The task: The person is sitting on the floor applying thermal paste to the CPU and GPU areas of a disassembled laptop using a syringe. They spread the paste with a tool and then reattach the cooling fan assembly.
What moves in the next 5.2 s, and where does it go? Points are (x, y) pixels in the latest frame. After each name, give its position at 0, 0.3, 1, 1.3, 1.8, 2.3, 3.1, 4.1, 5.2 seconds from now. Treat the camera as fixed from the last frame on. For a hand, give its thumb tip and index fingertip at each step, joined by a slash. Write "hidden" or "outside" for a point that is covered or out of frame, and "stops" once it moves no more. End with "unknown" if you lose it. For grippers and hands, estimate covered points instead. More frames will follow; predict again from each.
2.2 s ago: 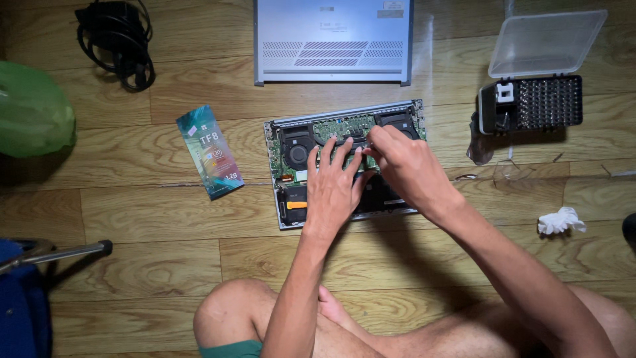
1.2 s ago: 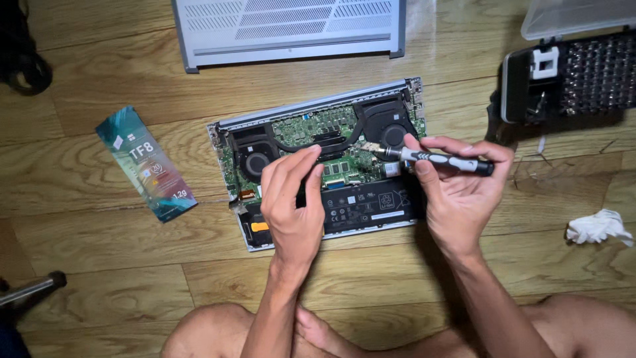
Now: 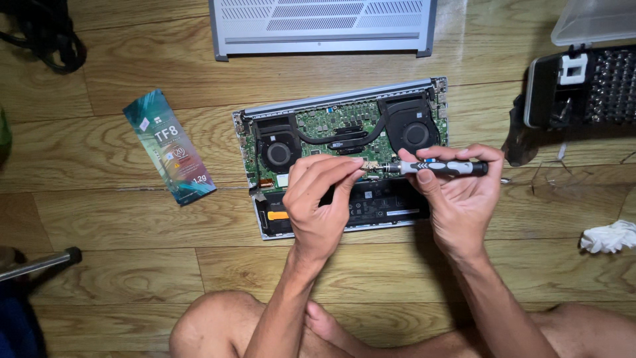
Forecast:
black and grey precision screwdriver: (429, 168) (429, 169) (436, 173) (436, 174) (435, 173) (447, 171) (439, 185) (437, 164) (391, 142)
left hand: (360, 167)/(361, 162) (357, 165)/(358, 169) (349, 167)/(351, 164) (350, 169)/(352, 164) (352, 169)/(355, 168) (353, 168)/(344, 146) (346, 181)/(348, 170) (357, 172)/(346, 150) (381, 189)/(350, 148)
right hand: (422, 164)/(463, 153) (419, 167)/(463, 154) (434, 177)/(478, 165) (433, 177)/(479, 169) (435, 176)/(477, 170) (443, 174)/(490, 169) (438, 189)/(496, 176) (418, 162)/(473, 152) (388, 143)/(405, 127)

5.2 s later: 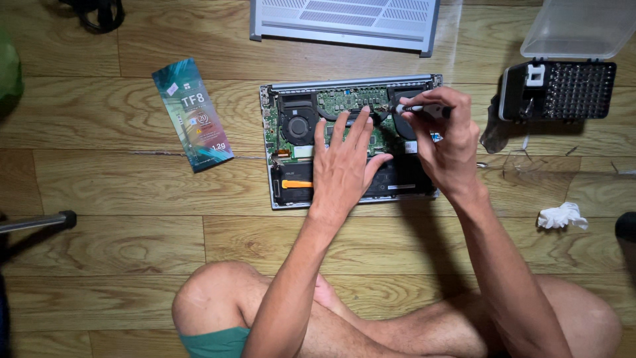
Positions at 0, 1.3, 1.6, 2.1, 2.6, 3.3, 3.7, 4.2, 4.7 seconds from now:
black and grey precision screwdriver: (413, 109) (387, 102) (393, 98) (387, 103) (383, 98) (382, 107) (464, 120) (454, 144) (448, 144)
left hand: (395, 157)/(369, 123) (402, 159)/(373, 121) (398, 159)/(371, 122) (398, 160)/(373, 125) (399, 161)/(373, 121) (400, 162)/(372, 124) (391, 139)/(373, 114) (401, 144)/(407, 136) (407, 142)/(408, 137)
right hand: (409, 112)/(427, 95) (385, 107)/(392, 96) (383, 102)/(398, 89) (393, 115)/(387, 94) (388, 111)/(385, 98) (388, 108)/(388, 98) (459, 116)/(489, 110) (469, 133)/(488, 138) (463, 130)/(479, 136)

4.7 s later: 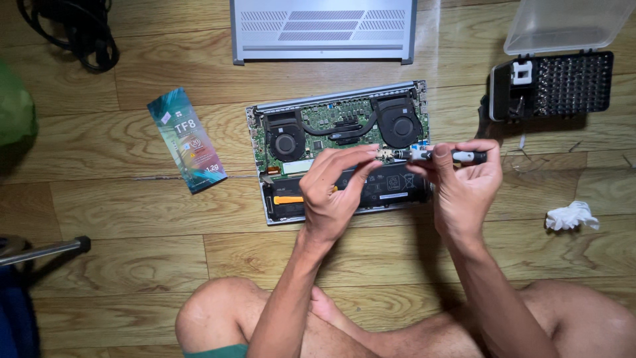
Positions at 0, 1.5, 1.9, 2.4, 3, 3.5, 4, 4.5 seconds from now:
black and grey precision screwdriver: (431, 155) (440, 170) (442, 173) (444, 175) (445, 176) (448, 179) (449, 173) (447, 171)
left hand: (380, 160)/(379, 156) (362, 159)/(360, 157) (360, 159)/(362, 156) (361, 161)/(366, 157) (359, 163)/(362, 158) (362, 168)/(363, 161) (371, 169)/(371, 164) (367, 169)/(363, 161)
right hand: (444, 141)/(463, 144) (448, 169)/(484, 170) (447, 176)/(487, 175) (450, 180)/(492, 182) (447, 180)/(491, 187) (452, 185)/(498, 189) (454, 176)/(497, 175) (460, 178)/(501, 175)

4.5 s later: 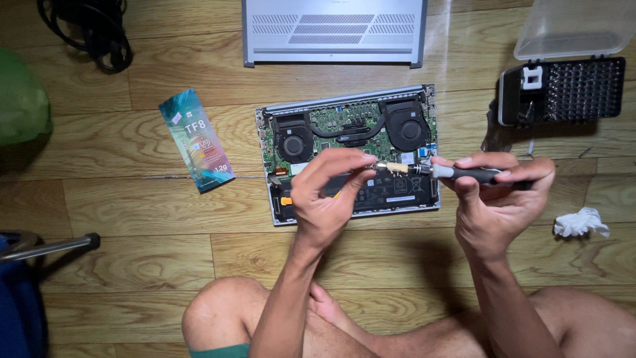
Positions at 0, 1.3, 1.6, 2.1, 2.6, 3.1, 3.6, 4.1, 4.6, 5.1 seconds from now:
black and grey precision screwdriver: (453, 173) (460, 187) (462, 185) (461, 174) (456, 173) (434, 160) (370, 147) (364, 150) (348, 149) (337, 152)
left hand: (374, 169)/(370, 162) (370, 176)/(368, 169) (375, 179)/(372, 171) (367, 172)/(361, 159) (376, 169)/(371, 165) (328, 145)/(329, 129) (333, 158)/(333, 146) (338, 163)/(334, 147) stops
right hand: (467, 180)/(507, 178) (459, 192)/(513, 197) (464, 193)/(519, 193) (476, 179)/(517, 180) (468, 179)/(510, 179) (423, 161)/(475, 154) (369, 148)/(391, 134) (362, 152)/(379, 139) (351, 155)/(354, 149) (344, 156)/(342, 152)

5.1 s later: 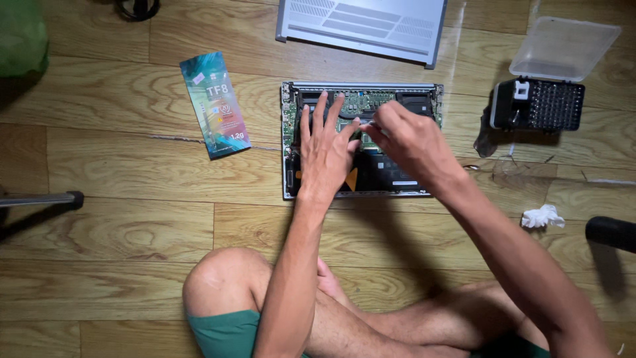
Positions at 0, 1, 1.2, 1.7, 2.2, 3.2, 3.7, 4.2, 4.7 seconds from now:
black and grey precision screwdriver: (370, 126) (376, 120) (374, 121) (379, 116) (392, 116) (410, 136) (406, 136) stops
left hand: (359, 143)/(358, 128) (360, 145)/(359, 128) (360, 144)/(360, 128) (357, 141)/(354, 131) (351, 139)/(356, 124) (350, 123)/(363, 115) (351, 127)/(362, 114) (332, 141)/(361, 116) (335, 137)/(360, 116)
right hand: (374, 132)/(376, 126) (381, 127)/(377, 116) (381, 129)/(376, 120) (385, 118)/(383, 108) (384, 124)/(391, 105) (407, 143)/(430, 133) (402, 142)/(424, 131) (397, 140)/(413, 123) (404, 140)/(424, 129)

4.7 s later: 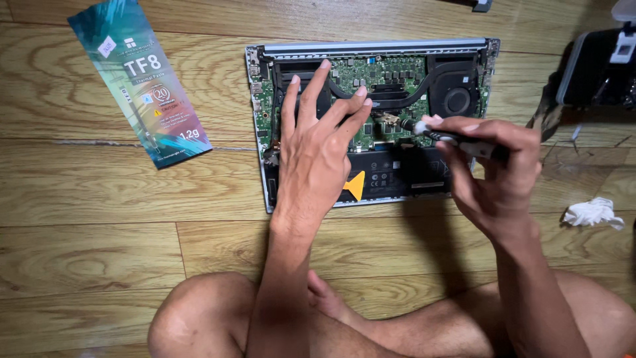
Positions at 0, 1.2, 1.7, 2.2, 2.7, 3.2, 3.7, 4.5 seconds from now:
black and grey precision screwdriver: (445, 135) (395, 124) (390, 121) (390, 115) (392, 114) (391, 116) (388, 119) (393, 123)
right hand: (438, 145)/(478, 137) (418, 145)/(399, 138) (399, 134)/(405, 132) (405, 123)/(410, 128) (410, 122)/(406, 120) (391, 126)/(409, 127) (393, 126)/(409, 131) (392, 128)/(422, 141)

